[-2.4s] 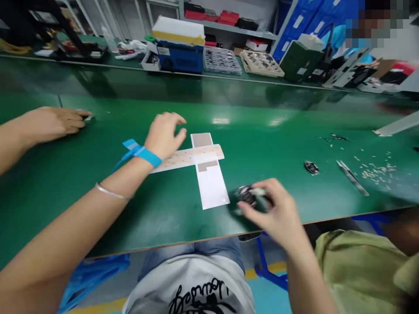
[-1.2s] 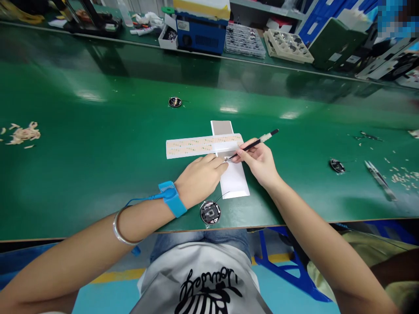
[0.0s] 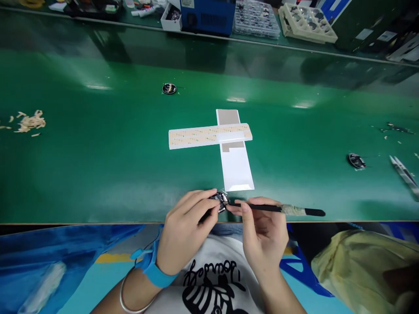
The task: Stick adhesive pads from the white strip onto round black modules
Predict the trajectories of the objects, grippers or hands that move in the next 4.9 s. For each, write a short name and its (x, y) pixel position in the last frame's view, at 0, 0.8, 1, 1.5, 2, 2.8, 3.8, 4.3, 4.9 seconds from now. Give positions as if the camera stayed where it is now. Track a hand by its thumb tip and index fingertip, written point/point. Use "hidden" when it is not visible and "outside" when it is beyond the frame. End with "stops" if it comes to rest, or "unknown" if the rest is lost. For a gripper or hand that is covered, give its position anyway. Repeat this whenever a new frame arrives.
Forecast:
black pen knife with taped handle: (276, 208) (272, 208) (272, 209) (267, 219) (274, 231) (277, 221) (271, 112) (285, 114) (273, 117)
left hand: (214, 207)/(221, 206) (213, 205)/(220, 207) (212, 208)/(220, 208) (215, 211)/(223, 204) (214, 215)/(222, 205) (214, 212)/(226, 199) (200, 169)/(197, 149) stops
right hand: (243, 209)/(248, 206) (239, 207)/(245, 202) (238, 207)/(242, 203) (236, 208)/(235, 204) (236, 216)/(242, 210) (243, 208)/(249, 208) (252, 119)/(261, 117) (274, 114)/(277, 116) (255, 121)/(262, 121)

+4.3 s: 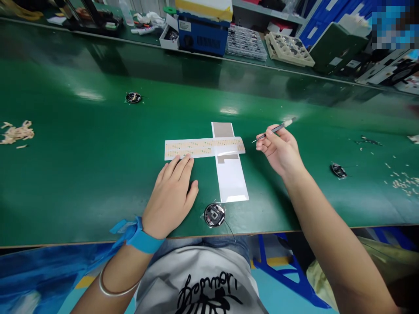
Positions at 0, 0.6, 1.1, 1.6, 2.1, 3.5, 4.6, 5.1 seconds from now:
round black module: (214, 215) (214, 215) (214, 215) (215, 212) (216, 211) (217, 211) (217, 212) (194, 99)
black pen knife with taped handle: (274, 130) (264, 132) (289, 147) (266, 218) (266, 220) (268, 224) (266, 228) (349, 180)
small beige adhesive pad: hidden hidden (251, 159) (216, 212) (216, 212) (217, 211) (216, 211) hidden
left hand: (196, 181)/(195, 160) (195, 180)/(194, 160) (200, 201)/(203, 169) (214, 220)/(215, 200) (217, 220)/(209, 217) (216, 220)/(211, 208) (216, 219)/(212, 206) (201, 102)/(177, 92)
right hand: (265, 130)/(268, 131) (248, 135)/(254, 135) (270, 147)/(276, 146) (235, 212)/(240, 211) (236, 213)/(239, 212) (236, 218)/(243, 214) (233, 222)/(238, 221) (321, 178)/(341, 175)

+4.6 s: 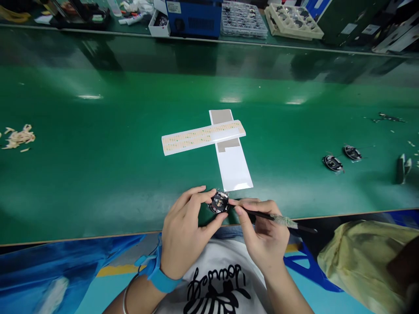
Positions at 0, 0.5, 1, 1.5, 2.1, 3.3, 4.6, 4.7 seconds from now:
round black module: (219, 202) (188, 85) (167, 93) stops
round black module: (333, 163) (335, 163) (222, 201) (213, 202) (213, 202) (219, 200) stops
black pen knife with taped handle: (272, 217) (367, 163) (321, 146) (263, 126) (257, 132) (280, 205) (273, 204) (273, 207)
left hand: (220, 210)/(215, 197) (196, 88)/(171, 80) (210, 142)/(222, 142) (217, 161)/(229, 159) (216, 162)/(229, 159) (217, 208)/(224, 206) stops
right hand: (237, 212)/(243, 211) (334, 162)/(358, 158) (218, 208)/(229, 195) (245, 125)/(245, 135) (235, 139)/(241, 139) (246, 205)/(253, 201) (239, 206)/(243, 200) (239, 206)/(240, 202)

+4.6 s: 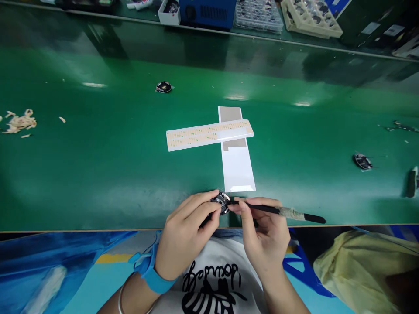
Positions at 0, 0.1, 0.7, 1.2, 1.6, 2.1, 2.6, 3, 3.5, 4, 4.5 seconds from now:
black pen knife with taped handle: (278, 210) (277, 213) (277, 219) (278, 220) (284, 217) (283, 218) (319, 143) (278, 103) (280, 106) (277, 191) (276, 191)
small beige adhesive pad: hidden hidden hidden hidden hidden hidden hidden hidden (253, 128) (225, 198) (226, 199)
left hand: (216, 209)/(224, 210) (216, 210)/(224, 210) (221, 214)/(227, 202) (217, 213)/(224, 202) (219, 212)/(225, 202) (217, 211)/(226, 200) (214, 185)/(218, 160) (207, 169)/(208, 148) (207, 168)/(208, 147) (226, 210)/(225, 177) (221, 206)/(226, 188)
right hand: (242, 209)/(246, 204) (241, 209)/(243, 205) (239, 211)/(245, 206) (241, 211)/(244, 205) (245, 209)/(253, 204) (244, 207)/(251, 202) (264, 150)/(274, 144) (257, 112)/(265, 109) (265, 107)/(271, 107) (245, 195)/(249, 194) (244, 192)/(247, 191)

